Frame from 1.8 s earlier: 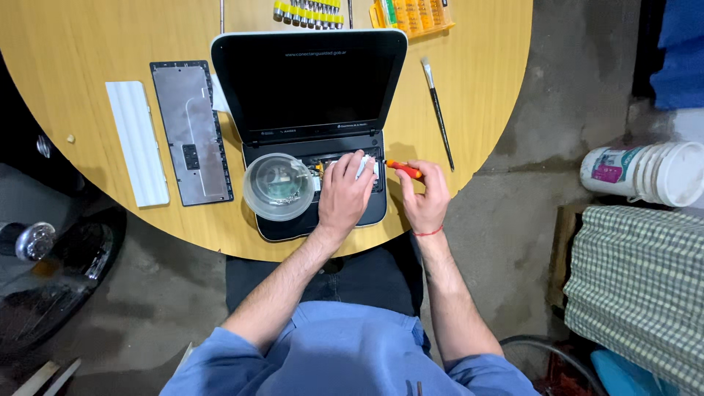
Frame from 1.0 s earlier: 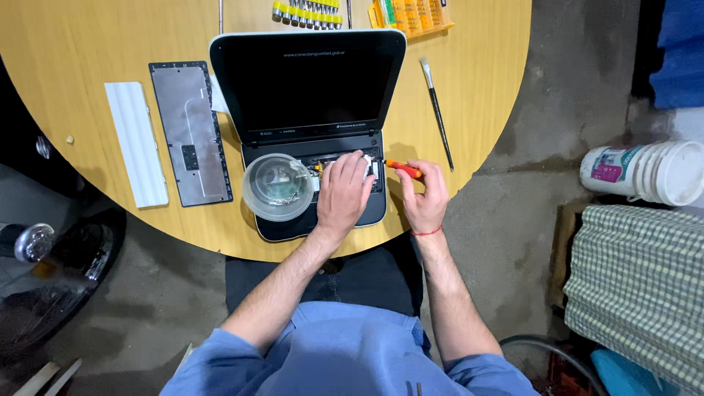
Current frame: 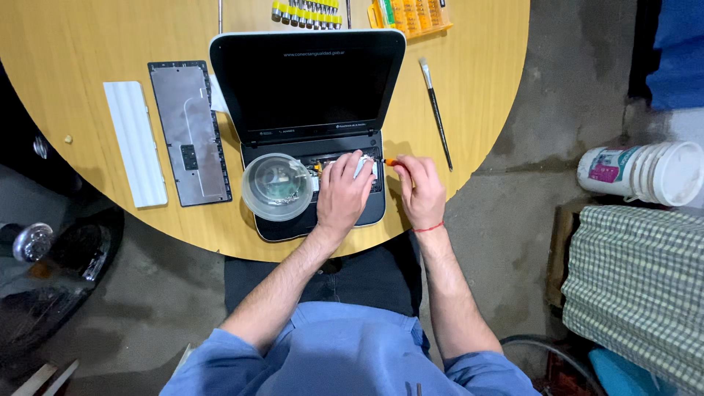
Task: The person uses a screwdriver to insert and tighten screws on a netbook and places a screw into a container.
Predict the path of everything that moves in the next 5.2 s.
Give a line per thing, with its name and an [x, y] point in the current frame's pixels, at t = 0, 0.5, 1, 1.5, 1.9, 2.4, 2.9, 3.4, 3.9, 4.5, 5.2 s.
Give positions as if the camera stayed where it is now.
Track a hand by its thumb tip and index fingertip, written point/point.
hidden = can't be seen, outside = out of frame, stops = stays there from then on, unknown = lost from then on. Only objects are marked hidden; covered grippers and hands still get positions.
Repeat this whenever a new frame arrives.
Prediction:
orange-red handled screwdriver: [394, 163] [395, 163] [394, 160] [395, 159] [398, 158] [403, 157] [406, 157] [402, 158] [415, 153] [404, 160] [403, 160]
right hand: [396, 166]/[398, 156] [396, 169]/[399, 148] [387, 165]/[400, 146] [388, 165]/[406, 137] [392, 164]/[410, 140] [397, 162]/[416, 147] [401, 159]/[414, 146] [398, 160]/[414, 145] [409, 154]/[426, 141] [398, 163]/[418, 149] [398, 163]/[416, 150]

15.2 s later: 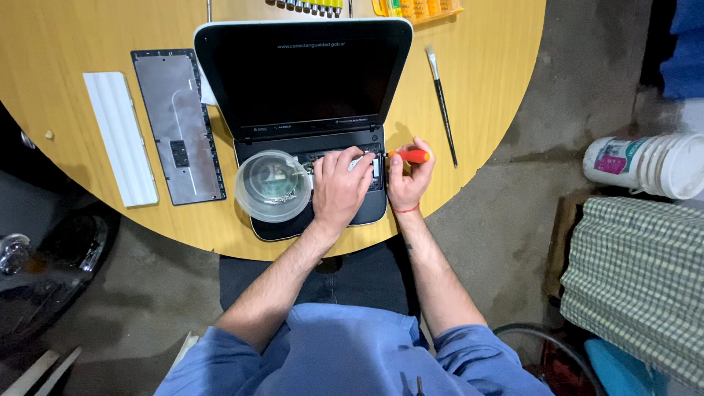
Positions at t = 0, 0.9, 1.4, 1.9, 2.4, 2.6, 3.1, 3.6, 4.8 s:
orange-red handled screwdriver: [405, 155] [391, 147] [395, 147] [392, 146] [396, 146] [397, 148] [399, 150] [395, 157] [388, 165]
right hand: [397, 153]/[417, 139] [380, 153]/[388, 142] [386, 152]/[404, 132] [394, 150]/[400, 127] [392, 149]/[402, 126] [409, 150]/[407, 126] [408, 150]/[408, 129] [393, 163]/[400, 143] [387, 172]/[389, 158]

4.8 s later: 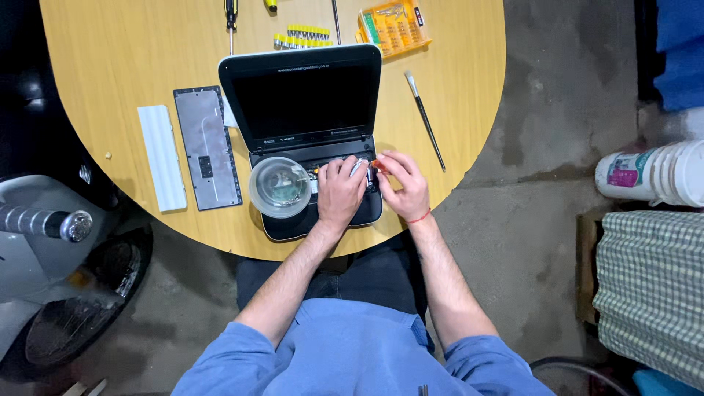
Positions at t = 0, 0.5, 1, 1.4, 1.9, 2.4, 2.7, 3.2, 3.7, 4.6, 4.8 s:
orange-red handled screwdriver: [377, 164] [386, 165] [391, 165] [400, 160] [397, 161] [395, 159] [395, 158] [392, 161] stops
left hand: [366, 174]/[367, 164] [365, 171]/[367, 163] [364, 170]/[362, 161] [365, 171]/[362, 159] [366, 171]/[362, 157] [369, 171]/[371, 159] [369, 168]/[371, 163] [357, 163]/[360, 161] [347, 167]/[348, 160] [339, 168]/[345, 164] [338, 171]/[344, 168]
right hand: [378, 171]/[377, 156] [378, 166]/[391, 160] [388, 165]/[400, 159] [406, 160]/[414, 151] [410, 158]/[413, 149] [405, 157]/[409, 147] [404, 157]/[409, 147] stops

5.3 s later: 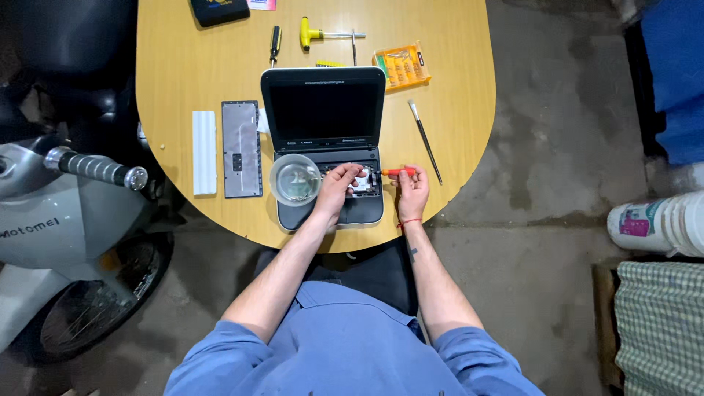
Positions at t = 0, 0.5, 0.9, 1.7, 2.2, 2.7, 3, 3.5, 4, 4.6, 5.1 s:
orange-red handled screwdriver: [394, 173] [396, 171] [397, 173] [397, 169] [396, 170] [405, 164] [400, 173] [381, 178] [378, 175] [372, 176] [380, 172]
right hand: [403, 169]/[408, 164] [406, 168]/[411, 162] [407, 170]/[412, 164] [405, 166]/[410, 161] [405, 167]/[411, 161] [414, 163]/[418, 157] [412, 172]/[421, 165] [389, 182]/[403, 171] [386, 179]/[399, 166] [373, 183]/[385, 171] [388, 177]/[400, 167]

